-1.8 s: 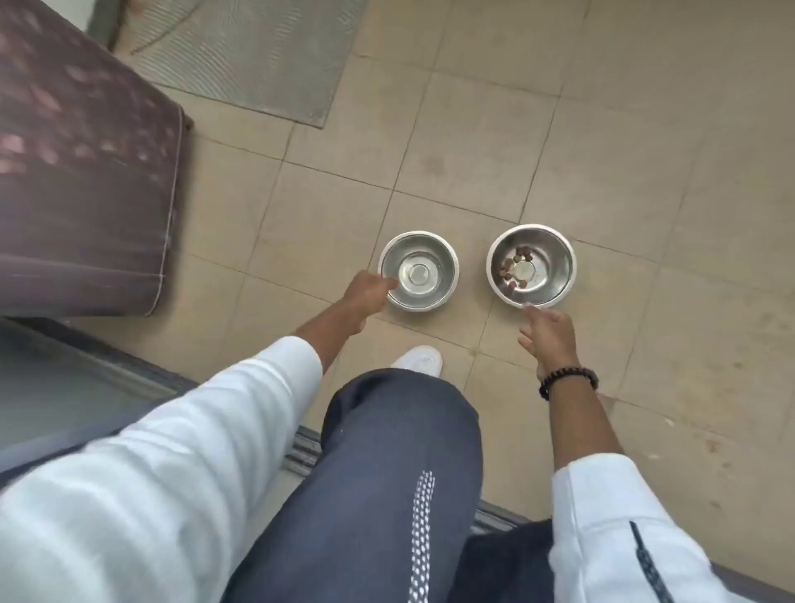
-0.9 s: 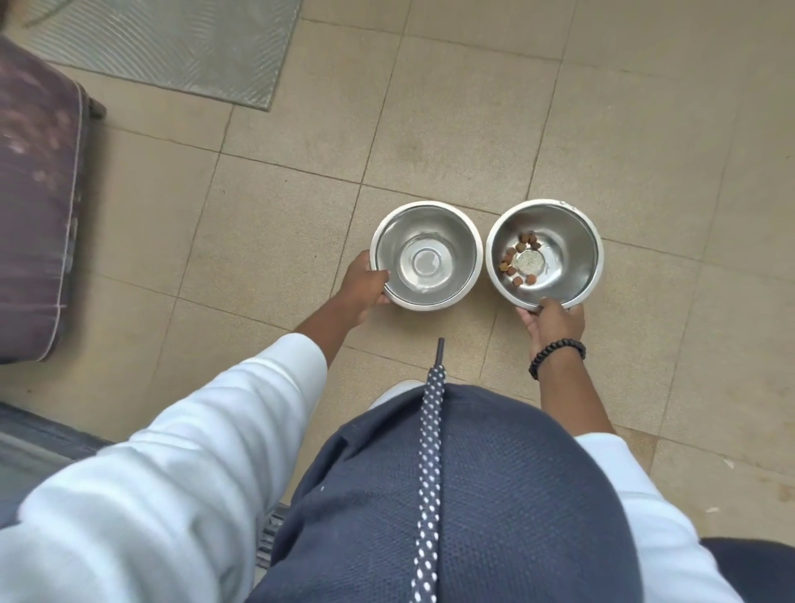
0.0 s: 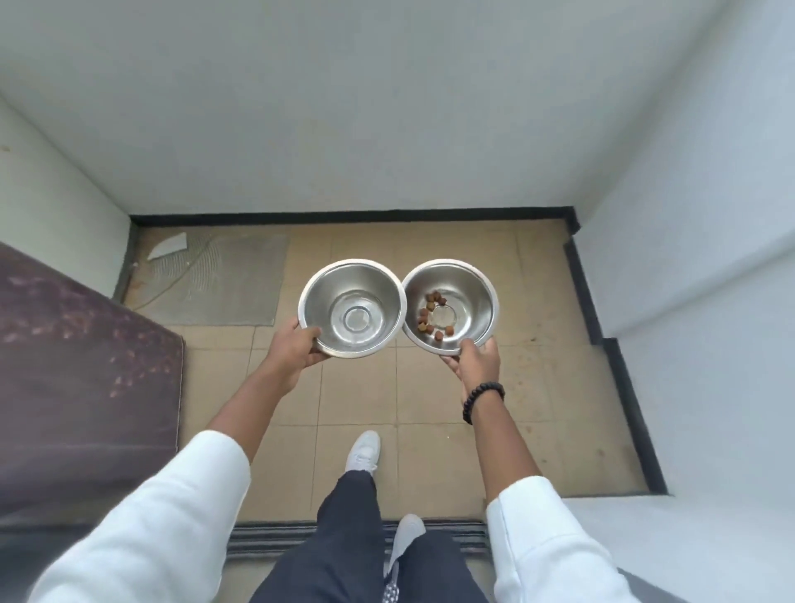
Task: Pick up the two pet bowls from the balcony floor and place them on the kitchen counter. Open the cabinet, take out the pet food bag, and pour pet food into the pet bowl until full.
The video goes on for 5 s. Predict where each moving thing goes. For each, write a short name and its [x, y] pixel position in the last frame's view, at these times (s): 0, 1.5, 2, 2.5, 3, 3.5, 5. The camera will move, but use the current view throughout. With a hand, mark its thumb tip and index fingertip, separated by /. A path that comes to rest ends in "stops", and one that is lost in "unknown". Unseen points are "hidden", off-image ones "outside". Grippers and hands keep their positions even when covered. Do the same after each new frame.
steel water bowl: [353, 308] outside outside hidden outside hidden hidden
steel bowl with kibble: [450, 307] outside hidden hidden hidden hidden hidden
left hand: [316, 336]/[319, 321] outside outside unknown
right hand: [462, 345]/[470, 329] outside unknown

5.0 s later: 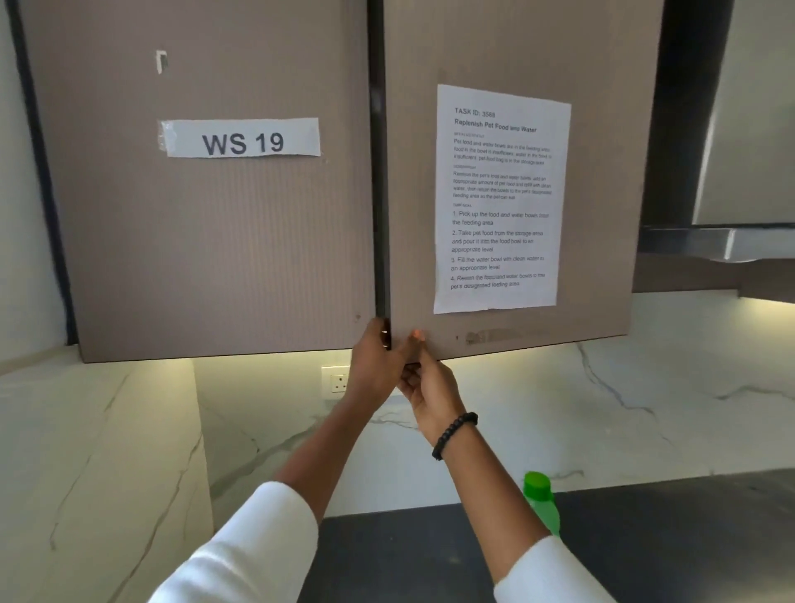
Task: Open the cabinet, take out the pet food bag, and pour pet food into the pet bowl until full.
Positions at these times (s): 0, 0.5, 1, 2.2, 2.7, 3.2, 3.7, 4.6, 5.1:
cabinet door with instruction sheet: [515, 168] [601, 131] outside [695, 155] stops
yellow pet food bag: hidden [514, 244] [514, 244] [514, 244] [519, 244] [523, 245] [517, 243] [494, 439] outside
left hand: [418, 329]/[398, 327] [594, 394]/[566, 330] outside [491, 292]/[485, 279] [503, 252]/[490, 254] [501, 250]/[497, 254] [479, 257]/[481, 267] [451, 418]/[466, 417] [445, 587]/[449, 574]
right hand: [415, 335]/[394, 347] [598, 306]/[606, 292] outside [533, 299]/[550, 281] [503, 260]/[547, 229] [503, 262]/[531, 233] [508, 255]/[529, 239] [492, 472]/[522, 442] outside

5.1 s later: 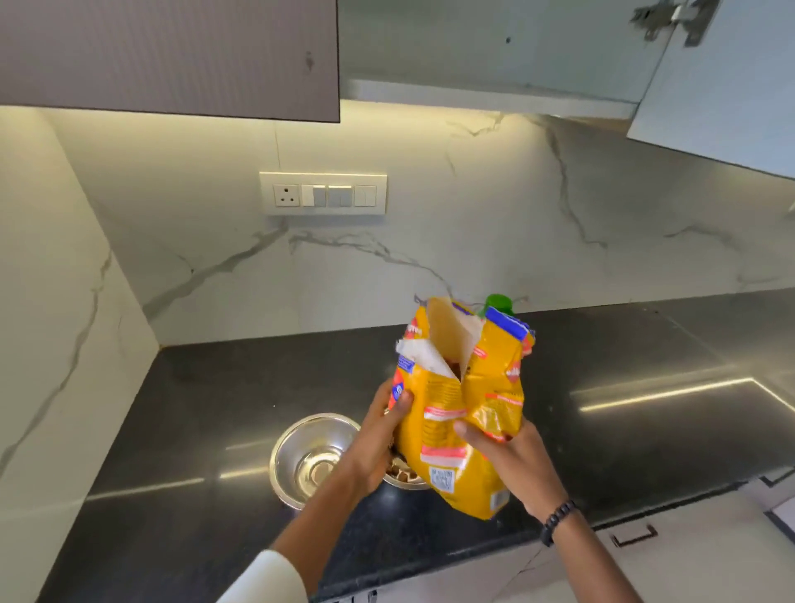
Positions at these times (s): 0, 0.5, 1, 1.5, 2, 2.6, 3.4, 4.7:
yellow pet food bag: [460, 404] [483, 431] [490, 420] [501, 455] [526, 449] [518, 437] stops
left hand: [415, 389]/[413, 378] [412, 415]/[431, 423] [415, 413]/[438, 415] [421, 441]/[448, 436] [436, 454]/[466, 443] [443, 457]/[464, 444] [448, 454]/[470, 438] [448, 458]/[475, 443]
right hand: [458, 430]/[469, 403] [496, 426]/[496, 417] [501, 411]/[508, 408] [506, 438]/[528, 452] [516, 429]/[553, 441] [504, 419]/[535, 422] [487, 414]/[508, 404] [483, 413]/[505, 405]

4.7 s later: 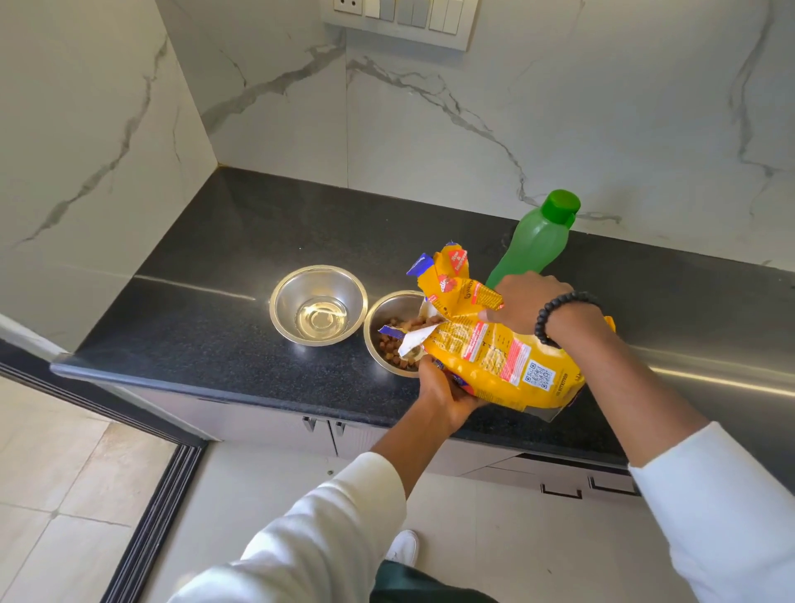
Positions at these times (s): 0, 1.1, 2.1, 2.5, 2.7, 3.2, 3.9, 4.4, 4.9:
yellow pet food bag: [497, 344] [499, 351] [492, 353] [487, 357] [493, 358] [500, 360] [504, 373] [489, 349] [499, 355]
right hand: [479, 311]/[510, 312] [487, 313]/[517, 309] [477, 319]/[504, 311] [474, 320]/[500, 315] [479, 321]/[507, 311] [484, 324]/[512, 318] [502, 339]/[535, 360] [476, 308]/[498, 299] [485, 316]/[513, 311]

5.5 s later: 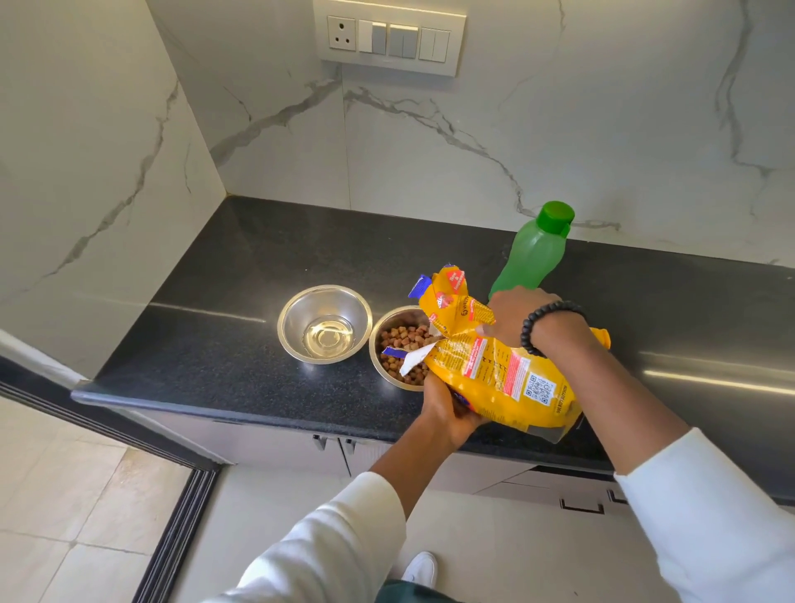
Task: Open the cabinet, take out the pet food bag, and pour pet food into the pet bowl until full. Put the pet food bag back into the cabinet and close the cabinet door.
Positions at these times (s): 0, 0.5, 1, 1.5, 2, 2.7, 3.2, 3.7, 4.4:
yellow pet food bag: [496, 363] [501, 365] [507, 378] [503, 389] [491, 316] [518, 248] [506, 181] outside outside
left hand: [443, 353]/[477, 356] [444, 354]/[480, 357] [444, 355]/[479, 364] [434, 357]/[459, 363] [430, 266]/[451, 275] [454, 196]/[488, 209] [490, 142]/[455, 99] outside outside
right hand: [478, 322]/[503, 317] [485, 321]/[515, 325] [495, 342]/[529, 351] [517, 372]/[520, 389] [517, 316]/[507, 317] [551, 261]/[529, 265] [559, 170]/[536, 165] outside outside

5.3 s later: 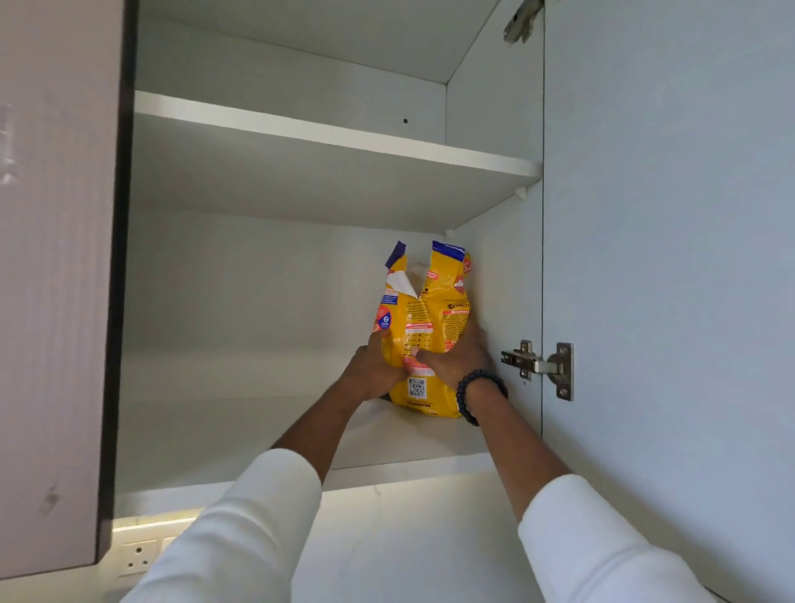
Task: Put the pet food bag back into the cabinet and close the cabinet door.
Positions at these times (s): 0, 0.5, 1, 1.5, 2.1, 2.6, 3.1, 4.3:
cabinet door with instruction sheet: [673, 267] [673, 267] [673, 267] [673, 267] [673, 267] outside [762, 104] [406, 207]
left hand: [421, 364]/[399, 331] [411, 389]/[405, 353] [400, 381]/[385, 353] [407, 364]/[384, 336] [606, 256]/[621, 255] unknown
right hand: [409, 348]/[453, 321] [430, 350]/[469, 357] [402, 378]/[448, 347] [406, 367]/[470, 332] [656, 279]/[655, 259] unknown

